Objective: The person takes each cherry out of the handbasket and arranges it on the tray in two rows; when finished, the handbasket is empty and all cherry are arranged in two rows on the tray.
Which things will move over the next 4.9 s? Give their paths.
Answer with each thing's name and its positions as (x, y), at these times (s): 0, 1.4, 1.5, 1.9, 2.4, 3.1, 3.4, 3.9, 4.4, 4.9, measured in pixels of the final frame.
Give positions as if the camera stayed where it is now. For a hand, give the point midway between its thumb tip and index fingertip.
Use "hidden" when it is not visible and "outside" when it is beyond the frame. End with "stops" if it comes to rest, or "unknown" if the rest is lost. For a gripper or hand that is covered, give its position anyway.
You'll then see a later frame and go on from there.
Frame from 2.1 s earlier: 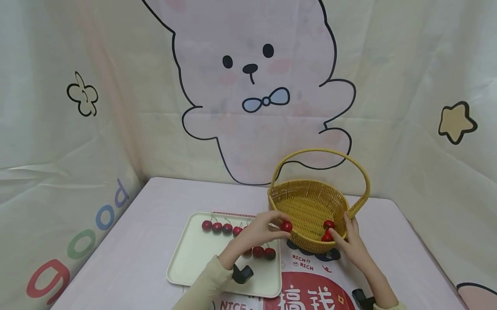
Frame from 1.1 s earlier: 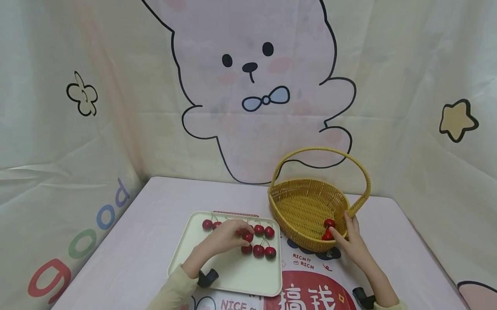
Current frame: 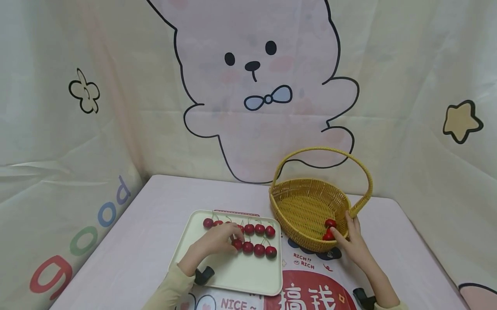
left hand: (242, 248) (272, 238) (279, 236) (304, 232) (323, 227) (331, 222) (334, 222) (335, 224) (334, 225) (334, 219)

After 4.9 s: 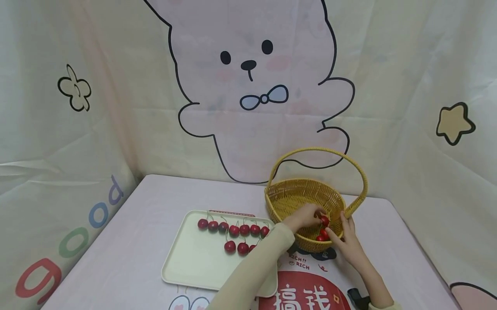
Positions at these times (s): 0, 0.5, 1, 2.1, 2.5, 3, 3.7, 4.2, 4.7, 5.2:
dark red cherry: (324, 220) (323, 214) (322, 211) (304, 212) (293, 215) (277, 218) (252, 223) (233, 232) (221, 239) (219, 244)
left hand: (329, 219) (328, 213) (327, 211) (309, 213) (299, 217) (284, 219) (258, 224) (237, 235) (225, 242) (223, 246)

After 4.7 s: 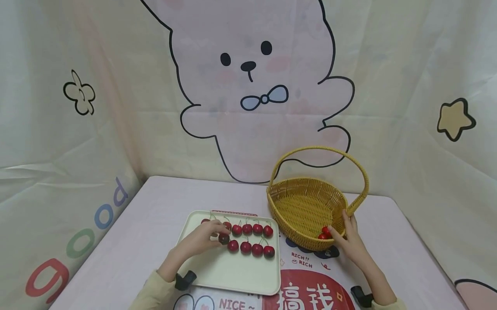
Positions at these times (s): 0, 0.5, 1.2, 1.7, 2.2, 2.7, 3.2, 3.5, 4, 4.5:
left hand: (228, 241) (226, 245) (227, 247) (231, 245) (247, 242) (279, 241) (305, 231) (318, 231) (327, 235) (330, 238)

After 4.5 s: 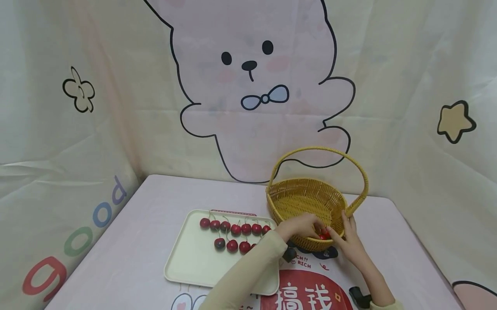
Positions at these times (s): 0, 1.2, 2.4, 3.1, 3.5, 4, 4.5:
red cherry: (322, 237) (322, 234) (307, 228) (286, 229) (273, 229) (246, 227) (224, 231)
left hand: (329, 238) (327, 238) (316, 231) (295, 231) (280, 232) (252, 229) (230, 234)

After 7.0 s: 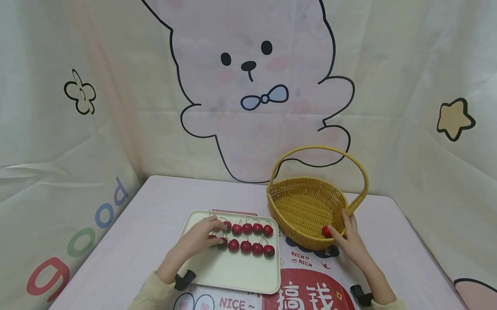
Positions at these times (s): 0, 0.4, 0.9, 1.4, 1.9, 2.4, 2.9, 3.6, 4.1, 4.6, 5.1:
red cherry: (327, 232) (327, 232) (327, 232) (327, 232) (327, 232) (327, 232) (327, 229) (328, 223) (329, 221) (320, 216) (309, 216)
left hand: (227, 237) (248, 233) (279, 224) (307, 224) (322, 229) (331, 231) (335, 233) (337, 228) (336, 223) (327, 218) (320, 219)

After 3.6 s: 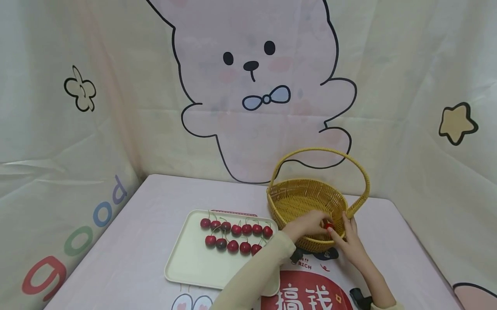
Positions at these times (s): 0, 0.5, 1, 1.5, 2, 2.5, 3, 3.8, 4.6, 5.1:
red cherry: (328, 225) (329, 223) (321, 218) (310, 218) (292, 223) (270, 224) (249, 227) (215, 227) (201, 235) (201, 236)
left hand: (337, 230) (336, 225) (328, 221) (320, 221) (302, 226) (278, 227) (256, 229) (220, 231) (204, 238) (204, 241)

